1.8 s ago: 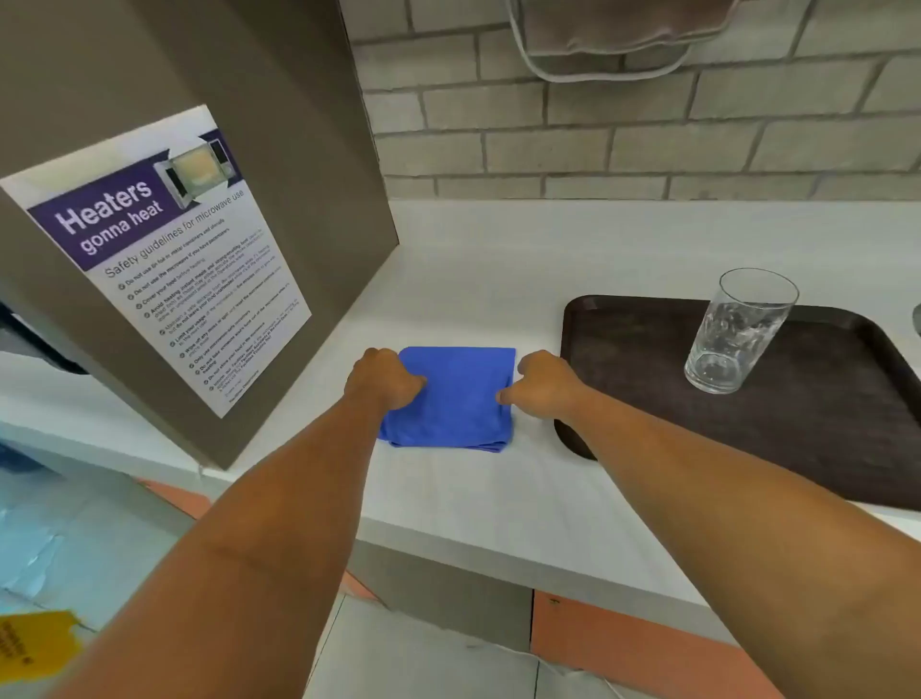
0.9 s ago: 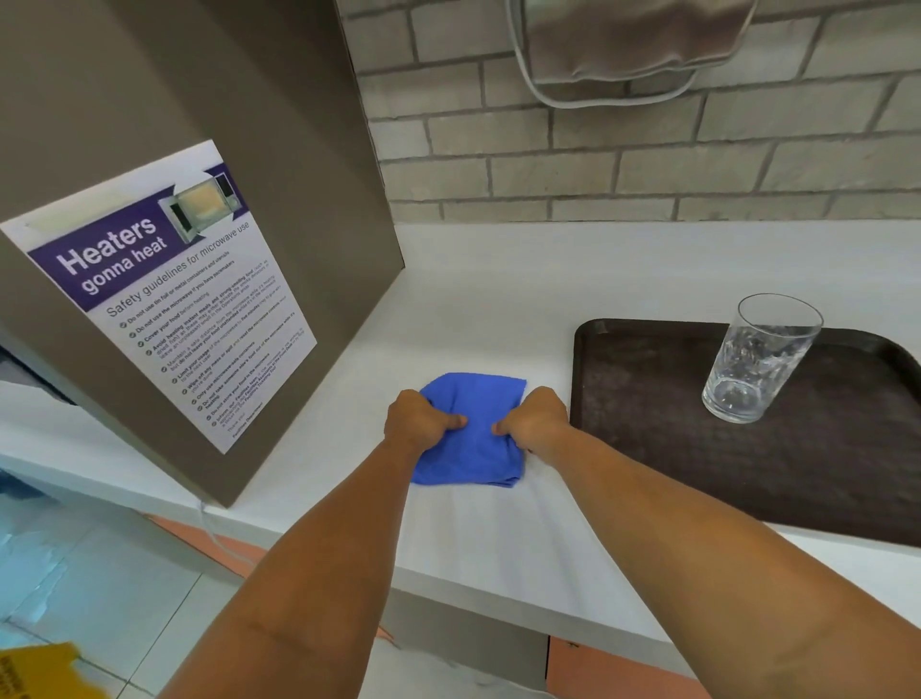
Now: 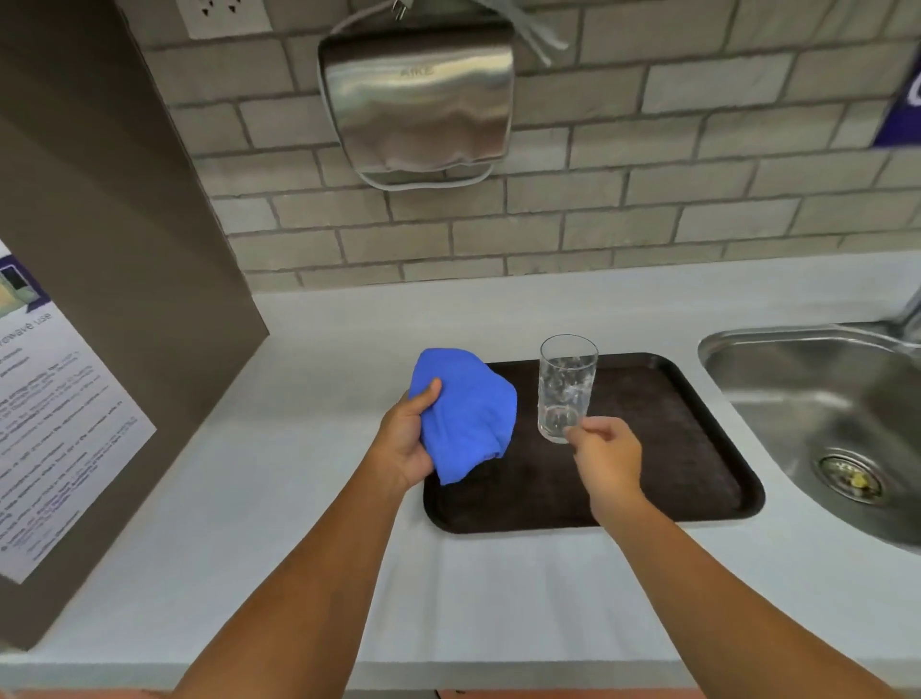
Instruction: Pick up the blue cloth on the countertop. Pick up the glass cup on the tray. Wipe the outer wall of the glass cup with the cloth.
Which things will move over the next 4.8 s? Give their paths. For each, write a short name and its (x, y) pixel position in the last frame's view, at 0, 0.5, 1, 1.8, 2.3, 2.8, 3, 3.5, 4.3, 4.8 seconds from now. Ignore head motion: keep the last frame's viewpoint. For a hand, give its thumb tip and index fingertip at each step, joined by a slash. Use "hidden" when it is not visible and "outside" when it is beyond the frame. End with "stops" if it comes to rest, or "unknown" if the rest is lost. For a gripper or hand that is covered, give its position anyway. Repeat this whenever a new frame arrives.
blue cloth: (465, 412) (464, 414) (468, 378) (518, 301) (512, 337) (488, 355) (521, 343) (497, 338) (509, 330) (525, 346)
clear glass cup: (566, 389) (565, 388) (559, 366) (553, 309) (545, 333) (536, 338) (544, 341) (545, 330) (541, 319) (555, 336)
left hand: (444, 382)/(458, 384) (447, 376)/(452, 378) (441, 335)/(455, 338) (522, 262)/(485, 190) (518, 270)/(493, 228) (473, 286)/(492, 288) (528, 278)/(525, 243) (483, 269)/(506, 289) (489, 267)/(497, 273) (511, 286)/(521, 301)
right hand: (568, 433)/(579, 425) (542, 411)/(571, 367) (550, 354)/(553, 345) (557, 259)/(512, 293) (551, 288)/(521, 308) (556, 283)/(504, 318) (554, 274)/(500, 310) (576, 282)/(508, 315) (534, 283)/(534, 303) (551, 295)/(533, 331)

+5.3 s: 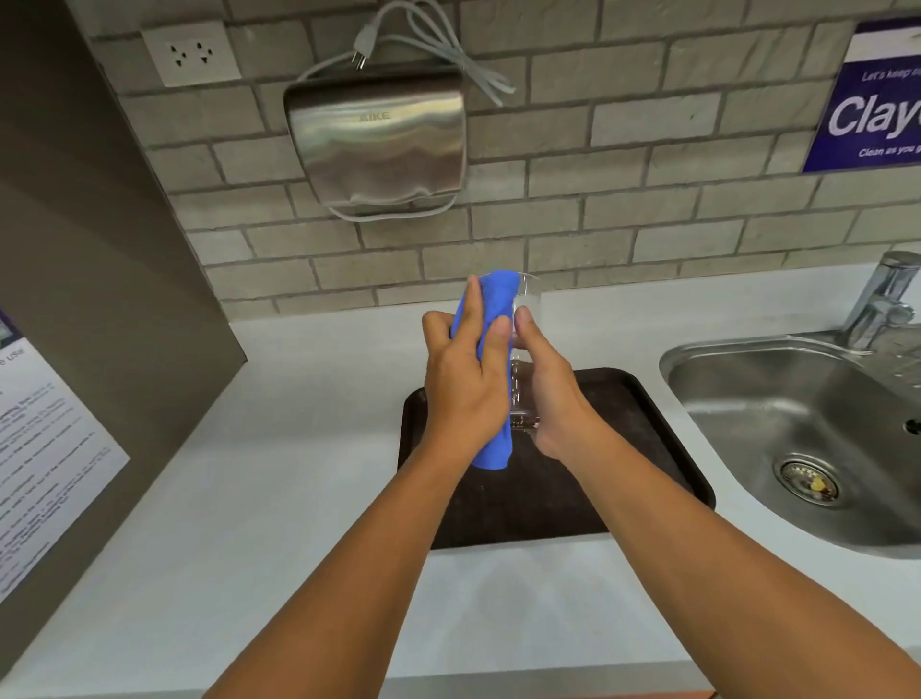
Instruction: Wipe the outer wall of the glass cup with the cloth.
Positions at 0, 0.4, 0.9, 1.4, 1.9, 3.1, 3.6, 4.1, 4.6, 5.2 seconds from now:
blue cloth: (494, 368) (471, 379) (472, 380) (463, 380) (465, 391) (465, 391) (470, 388) (469, 375) (469, 383) (477, 373)
clear glass cup: (518, 353) (504, 356) (498, 361) (501, 355) (500, 362) (499, 361) (496, 363) (503, 356) (505, 358) (510, 365)
left hand: (497, 318)/(473, 280) (451, 322)/(476, 338) (451, 326)/(466, 333) (450, 328)/(472, 342) (456, 334)/(475, 345) (449, 333)/(472, 348) (445, 330)/(469, 342) (454, 317)/(470, 322) (453, 325)/(475, 340) (481, 327)/(451, 286)
right hand: (508, 307)/(482, 342) (511, 313)/(489, 347) (486, 331)/(494, 349) (513, 316)/(476, 345) (523, 324)/(474, 355) (500, 322)/(481, 355) (508, 319)/(498, 347) (497, 315)/(482, 351) (517, 321)/(480, 350) (482, 319)/(471, 357)

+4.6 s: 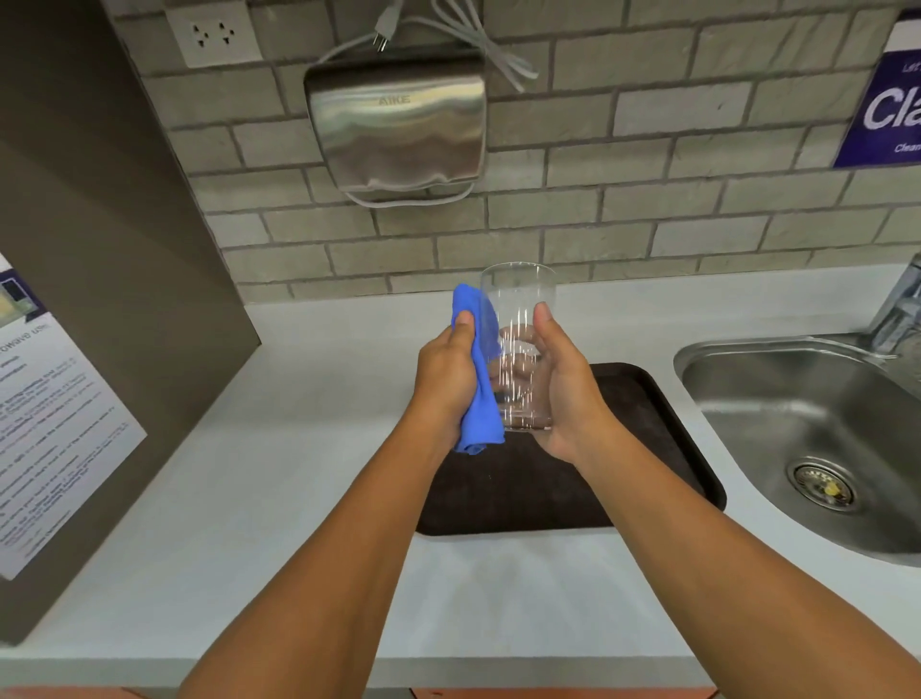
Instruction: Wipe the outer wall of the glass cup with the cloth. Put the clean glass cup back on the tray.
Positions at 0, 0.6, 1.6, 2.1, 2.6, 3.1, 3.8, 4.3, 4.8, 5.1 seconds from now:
blue cloth: (481, 372) (490, 361) (472, 374) (483, 369) (472, 404) (445, 431) (454, 463) (387, 479) (388, 476) (390, 471)
clear glass cup: (518, 347) (523, 354) (510, 349) (506, 357) (509, 357) (539, 367) (526, 370) (552, 391) (552, 397) (547, 398)
left hand: (467, 313)/(489, 329) (495, 315)/(467, 273) (458, 306)/(480, 325) (458, 310)/(463, 301) (462, 338)/(480, 359) (426, 376)/(453, 401) (433, 411)/(458, 429) (370, 432)/(407, 443) (369, 432)/(407, 438) (368, 429)/(408, 434)
right hand: (532, 310)/(493, 339) (498, 306)/(484, 346) (526, 301)/(485, 336) (480, 318)/(488, 344) (514, 317)/(481, 356) (537, 333)/(519, 356) (508, 355)/(522, 342) (528, 397)/(554, 376) (526, 403)/(555, 383) (522, 408)/(552, 384)

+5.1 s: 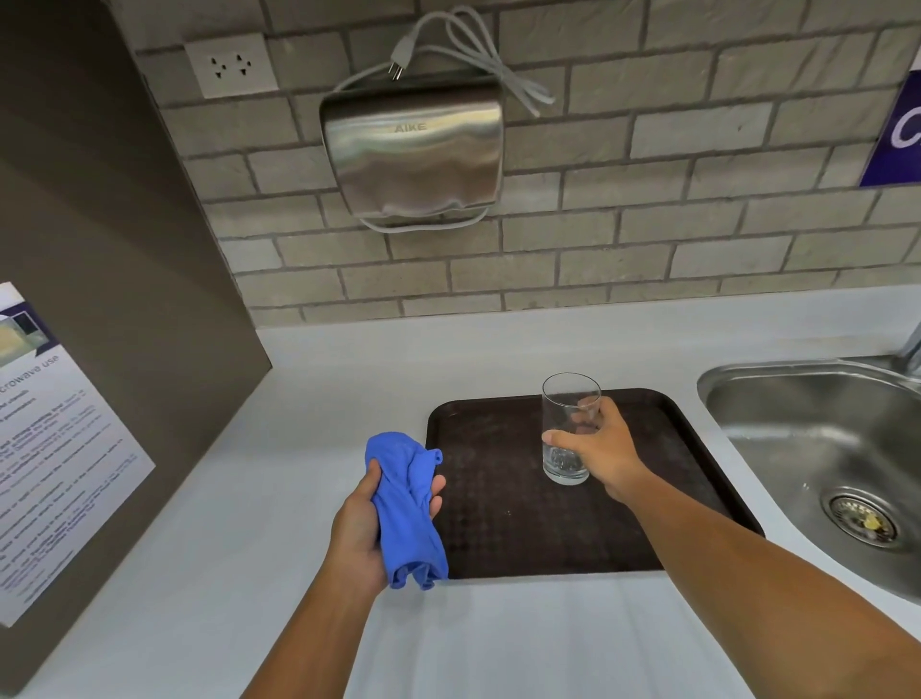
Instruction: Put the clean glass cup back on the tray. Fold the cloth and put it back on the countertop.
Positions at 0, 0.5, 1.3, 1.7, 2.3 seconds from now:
blue cloth: (406, 509) (397, 493) (318, 512) (335, 531) (340, 534)
left hand: (383, 464)/(424, 469) (376, 454)/(408, 455) (286, 468)/(292, 472) (286, 500)/(285, 482) (332, 508)/(335, 481)
right hand: (542, 440)/(573, 414) (522, 452)/(553, 447) (346, 454)/(345, 461) (377, 476)/(379, 480) (332, 544)/(359, 487)

